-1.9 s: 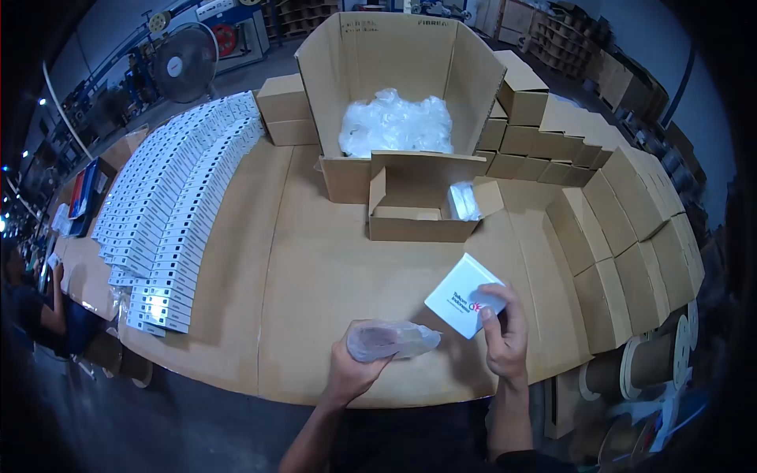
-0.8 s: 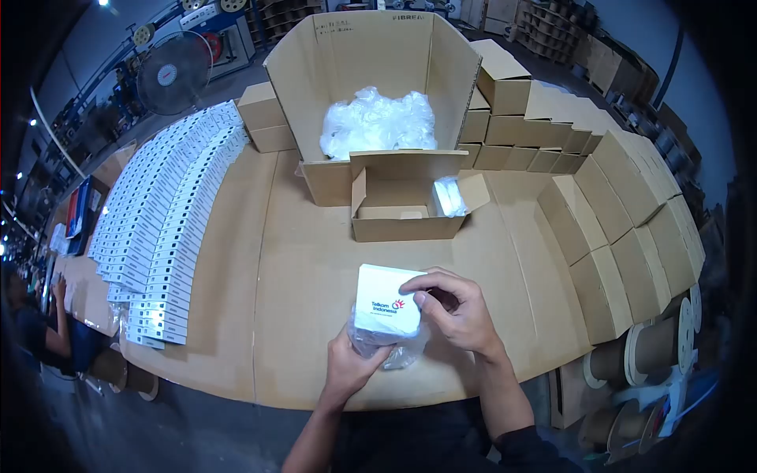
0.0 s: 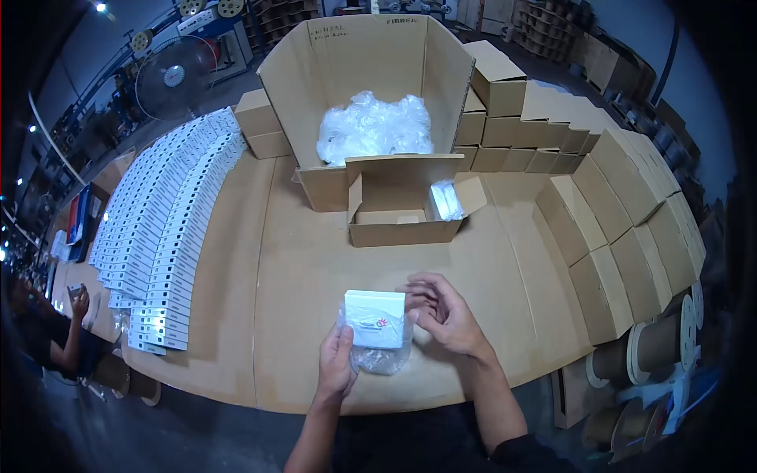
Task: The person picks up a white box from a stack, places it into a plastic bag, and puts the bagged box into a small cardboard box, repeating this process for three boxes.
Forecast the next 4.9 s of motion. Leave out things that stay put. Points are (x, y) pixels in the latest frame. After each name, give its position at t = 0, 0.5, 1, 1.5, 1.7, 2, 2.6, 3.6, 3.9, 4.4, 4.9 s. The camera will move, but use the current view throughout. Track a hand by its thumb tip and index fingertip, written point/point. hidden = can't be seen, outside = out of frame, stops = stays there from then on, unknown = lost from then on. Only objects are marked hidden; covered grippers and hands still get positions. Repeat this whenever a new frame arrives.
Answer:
white box with logo: (375, 320) (375, 321) (376, 313) (378, 319) (376, 318) (383, 323) (393, 292) (431, 197) (429, 200) stops
clear plastic bag: (376, 341) (372, 317) (372, 311) (374, 316) (372, 315) (374, 319) (390, 293) (431, 196) (428, 199) stops
white box with logo: hidden hidden hidden hidden hidden hidden hidden hidden hidden (197, 121) (218, 117)
left hand: (346, 327)/(359, 313) (336, 319)/(354, 307) (352, 317)/(354, 297) (343, 306)/(361, 307) (341, 305)/(360, 304) (344, 311)/(345, 290) (383, 310)/(376, 283) (395, 253)/(399, 229) (385, 266)/(388, 236) (208, 188)/(201, 166) (217, 124)/(216, 107)
right hand: (410, 313)/(406, 287) (405, 311)/(404, 308) (391, 317)/(392, 296) (404, 304)/(393, 302) (391, 334)/(383, 317) (391, 334)/(387, 312) (420, 303)/(415, 291) (430, 211)/(436, 207) (436, 218)/(438, 211) (250, 203)/(242, 173) (243, 143)/(238, 110)

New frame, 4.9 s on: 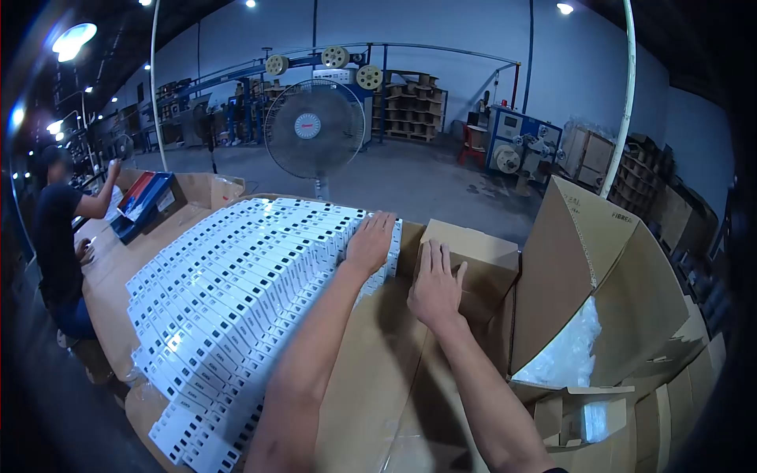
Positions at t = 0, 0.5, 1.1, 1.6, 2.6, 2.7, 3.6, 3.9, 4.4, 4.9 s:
white box with logo: (395, 233) (398, 241) (552, 411) (655, 328) (671, 420) hidden hidden hidden outside hidden
clear plastic bag: hidden hidden hidden hidden (628, 446) outside outside outside outside outside
left hand: (383, 236)/(391, 214) (382, 244)/(387, 234) (469, 426)/(489, 426) (566, 331)/(558, 320) (630, 455)/(632, 442) outside/(627, 468) outside outside outside outside
right hand: (420, 289)/(430, 243) (419, 289)/(429, 242) (522, 409)/(511, 358) (637, 336)/(630, 331) (632, 438)/(628, 436) (617, 470)/(619, 465) outside outside outside outside

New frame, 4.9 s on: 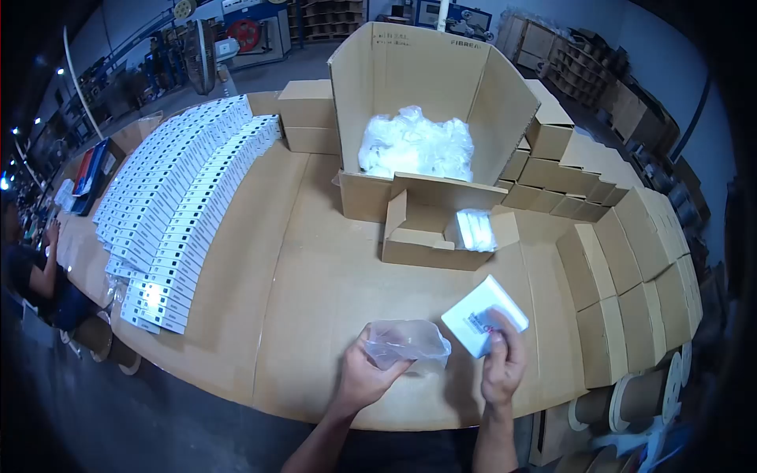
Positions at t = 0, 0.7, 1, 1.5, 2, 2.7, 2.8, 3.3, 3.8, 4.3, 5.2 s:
white box with logo: (485, 316) (443, 314) (437, 317) (402, 320) (405, 329) (408, 336) (409, 340) (406, 337) (416, 345) (436, 300) (455, 222)
clear plastic bag: (407, 344) (414, 355) (416, 354) (401, 351) (403, 340) (404, 330) (404, 339) (404, 332) (411, 345) (430, 299) (455, 219)
left hand: (411, 357)/(397, 335) (414, 361)/(397, 338) (415, 364)/(399, 339) (374, 335)/(385, 322) (364, 333)/(377, 314) (395, 335)/(398, 316) (393, 334)/(403, 326) (374, 321)/(393, 322) (404, 352)/(403, 323) (411, 316)/(406, 277) (388, 285)/(389, 238)
right hand: (481, 337)/(491, 313) (450, 317)/(475, 298) (449, 316)/(457, 300) (430, 310)/(419, 295) (440, 329)/(439, 322) (412, 347)/(417, 324) (417, 344)/(417, 333) (416, 357)/(414, 337) (426, 356)/(428, 333) (466, 315)/(463, 307) (457, 236)/(463, 233)

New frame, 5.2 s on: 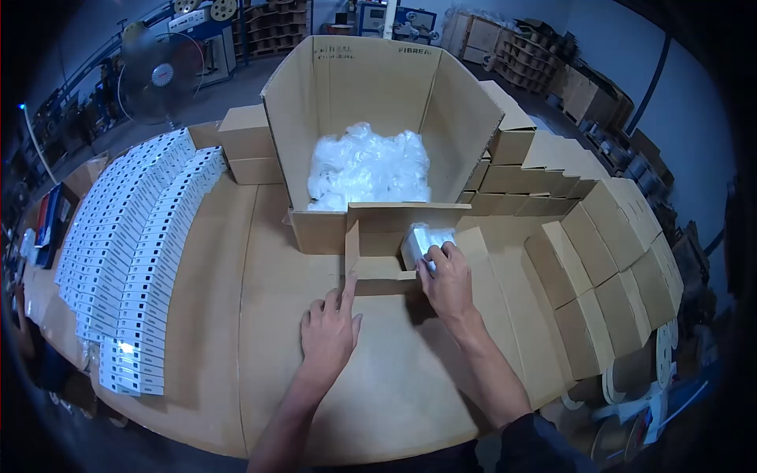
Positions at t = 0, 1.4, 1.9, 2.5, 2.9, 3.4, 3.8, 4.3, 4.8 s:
white box with logo: (142, 390) (118, 400) (131, 426) (248, 328) (425, 141) (432, 128) (434, 172) (440, 325) (454, 353)
clear plastic bag: hidden hidden hidden hidden hidden (390, 155) (409, 237) (414, 371) (400, 381)
left hand: (357, 321)/(351, 276) (146, 411)/(127, 393) (157, 435)/(146, 428) (274, 369)/(268, 364) (361, 174)/(362, 155) (385, 126)/(384, 126) (407, 193)/(386, 166) (411, 352)/(406, 343) (387, 392)/(354, 346)
right hand: (422, 263)/(429, 259) (156, 384)/(132, 374) (157, 386)/(123, 367) (279, 351)/(254, 307) (429, 164)/(412, 159) (408, 153)/(415, 131) (435, 189)/(423, 205) (420, 351)/(424, 346) (431, 378)/(434, 374)

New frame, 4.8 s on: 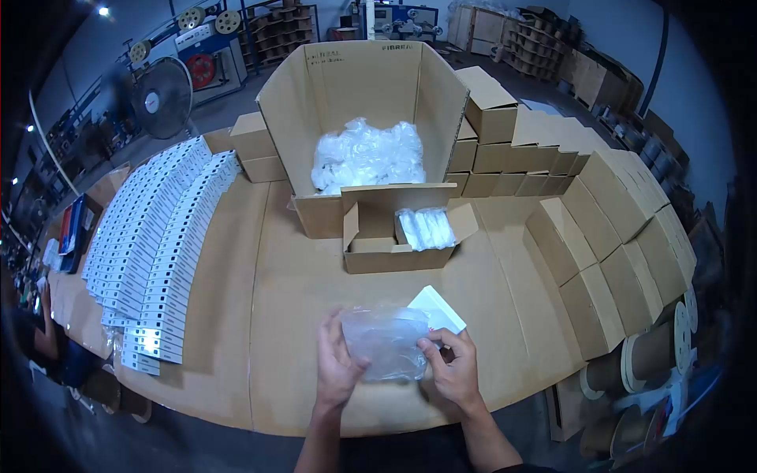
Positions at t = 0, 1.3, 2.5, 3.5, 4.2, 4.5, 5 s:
white box with logo: (434, 315) (379, 329) (377, 339) (373, 351) (379, 322) (439, 226) (403, 217)
clear plastic bag: (386, 343) (388, 370) (372, 338) (370, 347) (374, 322) (436, 222) (404, 213)
left hand: (367, 348)/(343, 309) (362, 351)/(366, 332) (328, 339)/(343, 316) (332, 337)/(347, 338) (369, 331)/(367, 307) (398, 283)/(389, 244) (382, 288)/(397, 257)
right hand: (418, 343)/(422, 340) (402, 336)/(383, 319) (385, 349)/(393, 314) (383, 360)/(380, 339) (413, 337)/(406, 330) (459, 248)/(466, 243) (418, 236)/(427, 233)

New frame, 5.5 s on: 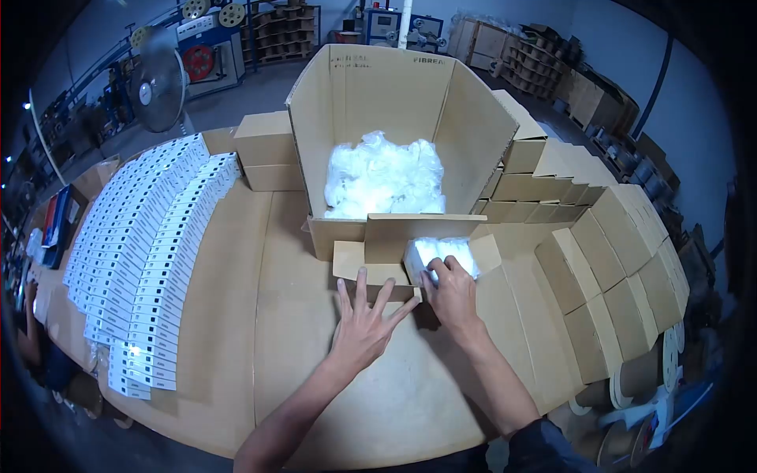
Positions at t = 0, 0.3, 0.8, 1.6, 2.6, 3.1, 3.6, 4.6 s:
white box with logo: (154, 384) (154, 384) (154, 384) (149, 388) (247, 351) (433, 146) (437, 139) (447, 138)
clear plastic bag: hidden hidden hidden hidden hidden hidden (367, 172) (400, 150)
left hand: (388, 323)/(416, 299) (390, 324)/(417, 296) (247, 396)/(240, 395) (157, 410)/(146, 394) (254, 393)/(245, 391) (362, 185)/(354, 177) (361, 175)/(358, 170) (389, 147)/(381, 146)
right hand: (425, 273)/(431, 270) (431, 284)/(433, 272) (300, 360)/(281, 343) (168, 382)/(145, 370) (245, 370)/(231, 360) (428, 149)/(417, 147) (433, 136)/(423, 137) (418, 147)/(430, 139)

